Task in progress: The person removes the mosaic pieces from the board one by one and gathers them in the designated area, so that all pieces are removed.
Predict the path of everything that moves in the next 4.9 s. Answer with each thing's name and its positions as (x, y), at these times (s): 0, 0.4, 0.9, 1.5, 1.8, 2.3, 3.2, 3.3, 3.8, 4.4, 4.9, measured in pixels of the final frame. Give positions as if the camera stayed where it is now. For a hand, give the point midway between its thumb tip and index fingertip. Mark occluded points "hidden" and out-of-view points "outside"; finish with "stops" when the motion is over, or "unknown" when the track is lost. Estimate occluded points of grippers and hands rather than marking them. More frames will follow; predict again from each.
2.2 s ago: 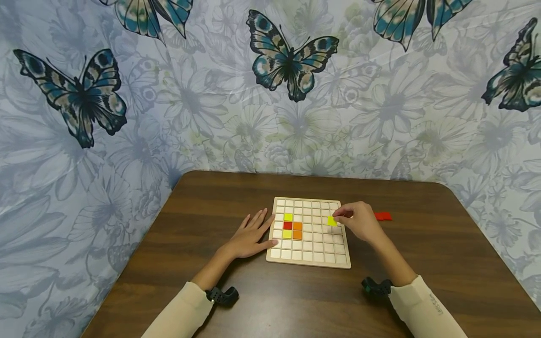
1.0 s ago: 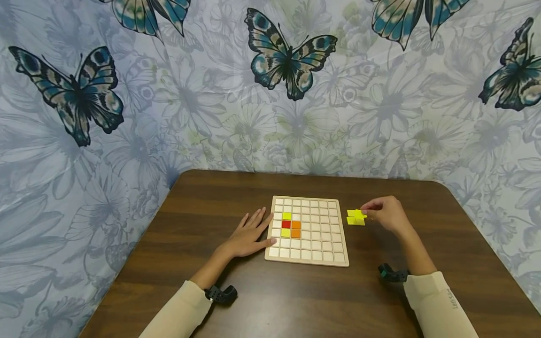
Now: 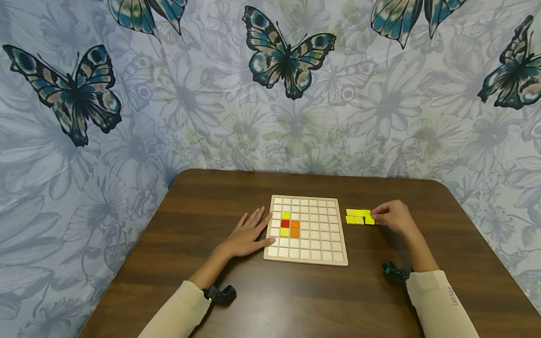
right hand: (364, 217) (364, 217) (364, 218) (362, 212) (353, 209) (329, 215) (296, 223) (294, 222) (291, 225) (289, 223) (290, 220)

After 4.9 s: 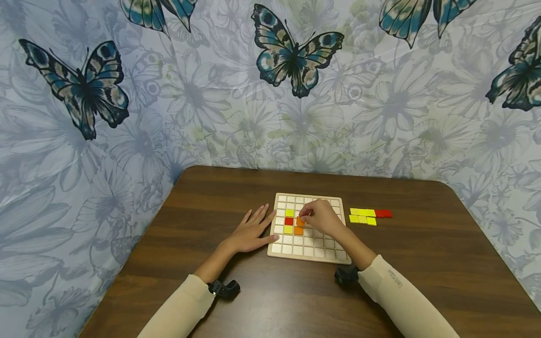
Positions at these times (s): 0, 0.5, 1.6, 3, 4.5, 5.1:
orange square tile: (301, 222) (310, 225) (341, 215) (372, 212) (382, 221) (381, 222)
right hand: (294, 218) (303, 222) (335, 211) (366, 208) (376, 217) (377, 215)

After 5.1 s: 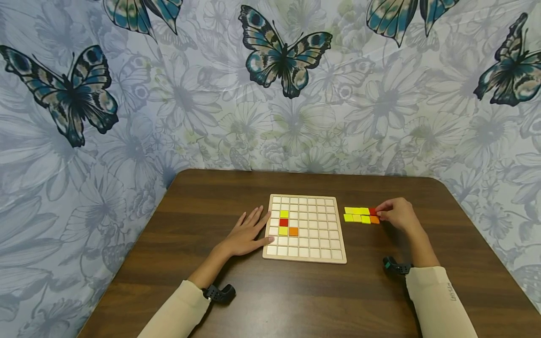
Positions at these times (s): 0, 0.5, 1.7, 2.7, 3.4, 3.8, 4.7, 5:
orange square tile: (293, 232) (293, 232) (293, 232) (293, 232) (293, 231) (296, 230) (326, 221) (336, 217)
right hand: (370, 213) (363, 208) (317, 218) (289, 231) (288, 229) (290, 226) (322, 218) (332, 214)

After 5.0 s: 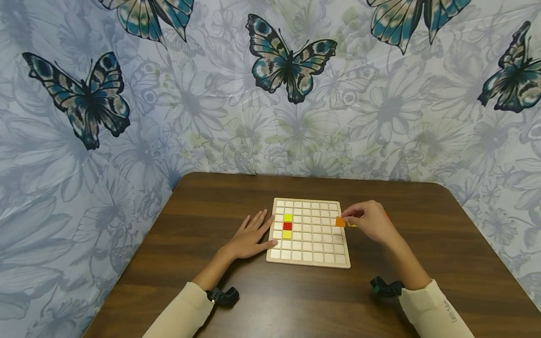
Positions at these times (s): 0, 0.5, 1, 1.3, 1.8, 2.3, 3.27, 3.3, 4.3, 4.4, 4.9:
orange square tile: (341, 222) (359, 217) (372, 216) (381, 216) (391, 221) (389, 225) stops
right hand: (337, 219) (356, 214) (368, 212) (377, 212) (386, 217) (385, 221) (382, 216) (381, 215) (327, 218) (323, 218) (299, 223)

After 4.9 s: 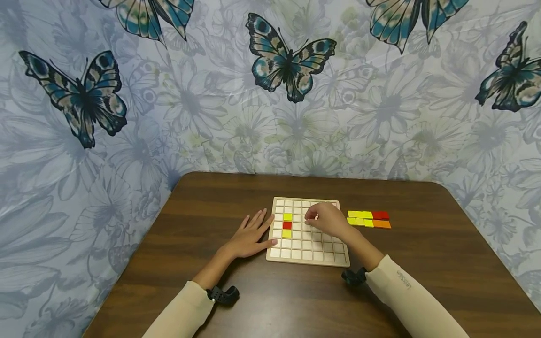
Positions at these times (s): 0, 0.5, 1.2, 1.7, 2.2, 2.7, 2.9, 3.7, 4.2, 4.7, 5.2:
yellow square tile: (287, 217) (287, 217) (287, 217) (287, 217) (289, 216) (296, 214) (300, 214) (328, 223) (344, 226) (352, 228) (355, 230)
right hand: (299, 222) (288, 219) (284, 218) (284, 214) (284, 213) (291, 211) (296, 211) (324, 220) (341, 224) (348, 224) (350, 227)

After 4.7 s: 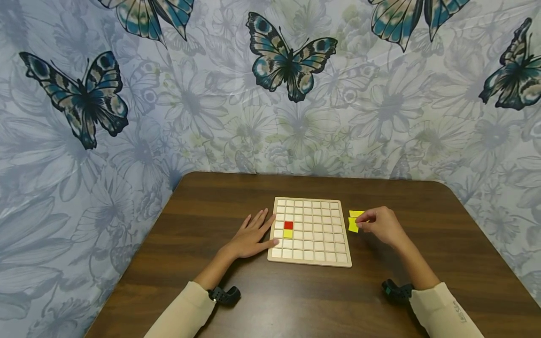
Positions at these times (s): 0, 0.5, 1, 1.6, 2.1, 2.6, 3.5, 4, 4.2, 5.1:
right hand: (350, 224) (352, 226) (352, 227) (352, 227) (347, 223) (334, 223) (295, 230) (287, 225) (285, 225) (285, 222)

